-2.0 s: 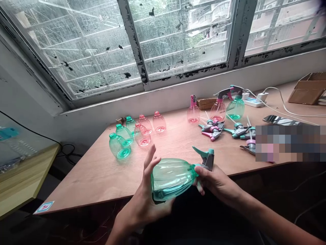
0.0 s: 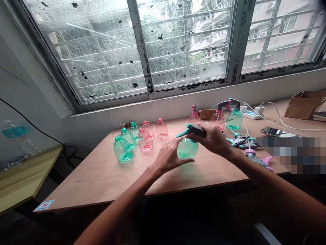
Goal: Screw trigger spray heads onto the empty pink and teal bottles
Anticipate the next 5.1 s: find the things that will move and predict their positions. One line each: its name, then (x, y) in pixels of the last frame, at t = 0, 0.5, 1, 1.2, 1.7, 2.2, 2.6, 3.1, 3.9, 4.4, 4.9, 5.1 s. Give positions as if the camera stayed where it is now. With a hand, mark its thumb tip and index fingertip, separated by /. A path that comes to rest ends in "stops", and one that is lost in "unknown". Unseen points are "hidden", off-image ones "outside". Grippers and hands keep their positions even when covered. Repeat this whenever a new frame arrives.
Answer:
teal bottle with spray head: (187, 146) (189, 128) stops
pink plastic bottle: (145, 141) (145, 141) (145, 141) (143, 142) (158, 156) (163, 158) (164, 162) (167, 163) (172, 169) stops
pink and grey trigger spray head: (213, 142) (213, 142) (213, 142) (214, 154) (214, 141) (221, 140) (231, 140) (199, 157) (203, 163) (204, 164) stops
left hand: (194, 163)/(186, 137) (191, 130)/(189, 127) (169, 134)/(166, 125) (154, 132)/(144, 123) (167, 165)/(154, 146) (167, 170)/(153, 151) (157, 165)/(155, 156) (164, 171)/(156, 152) (170, 184)/(159, 153) (167, 178)/(159, 153) (167, 178)/(164, 155) (166, 179)/(161, 153)
right hand: (187, 137)/(192, 134) (214, 124)/(212, 120) (217, 152)/(207, 146) (215, 162)/(209, 153) (212, 142)/(210, 141) (223, 130)/(223, 135) (229, 131)/(228, 134) (194, 156)/(193, 154) (191, 168)/(193, 165) stops

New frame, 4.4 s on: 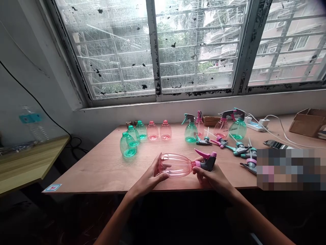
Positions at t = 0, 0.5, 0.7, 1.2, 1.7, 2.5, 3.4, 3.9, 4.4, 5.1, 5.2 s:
left hand: (169, 174)/(163, 151) (170, 174)/(168, 153) (169, 174)/(166, 151) (170, 176)/(162, 150) (171, 178)/(164, 150) (172, 183)/(162, 150) (172, 180)/(166, 152) stops

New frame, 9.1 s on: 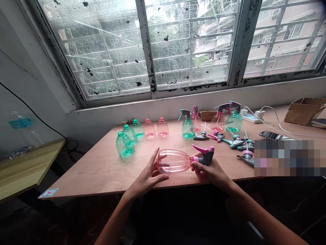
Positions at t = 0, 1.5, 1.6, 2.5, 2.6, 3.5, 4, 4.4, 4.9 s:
pink plastic bottle: (175, 161) (176, 163) (176, 163) (177, 168) (178, 169) (178, 164) (179, 164) (207, 142) (206, 129)
pink and grey trigger spray head: (205, 156) (206, 154) (206, 153) (208, 158) (209, 159) (203, 150) (198, 141) (205, 122) (207, 113)
left hand: (167, 175)/(159, 148) (170, 178)/(164, 152) (171, 180)/(162, 151) (169, 183)/(166, 154) (171, 187)/(167, 155) (175, 183)/(169, 154) (180, 185)/(171, 158) (182, 189)/(177, 169) (182, 188)/(177, 168)
right hand: (191, 163)/(193, 161) (196, 154)/(196, 167) (197, 154)/(197, 167) (196, 159)/(198, 163) (196, 158)/(199, 164) (193, 149)/(202, 159) (193, 152)/(193, 151) (204, 132)/(208, 129) (203, 119)/(208, 118)

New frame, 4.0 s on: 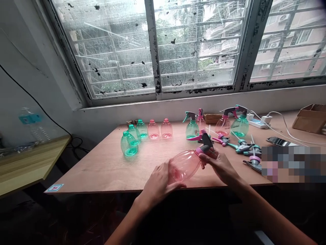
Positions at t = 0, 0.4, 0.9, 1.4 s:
pink plastic bottle: (184, 166) (209, 146) (211, 132) (207, 133)
pink and grey trigger spray head: (205, 144) (208, 126) (212, 116) (208, 115)
left hand: (185, 187)/(176, 159) (187, 192)/(182, 171) stops
right hand: (200, 154)/(199, 154) (210, 135)/(214, 133) (208, 122)/(214, 121) (216, 122)/(210, 123)

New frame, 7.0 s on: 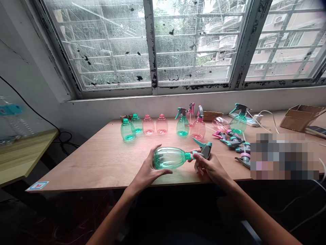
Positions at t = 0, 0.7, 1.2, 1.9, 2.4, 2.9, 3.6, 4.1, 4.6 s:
teal and grey trigger spray head: (203, 150) (207, 154) (209, 157) (210, 158) stops
right hand: (193, 154)/(192, 153) (195, 158)/(195, 157) (193, 162)/(192, 158) (194, 163)/(194, 159) (195, 163)/(194, 159) (194, 163)/(194, 159) (195, 164)/(195, 161) (194, 165)/(193, 160) (196, 164)/(196, 161)

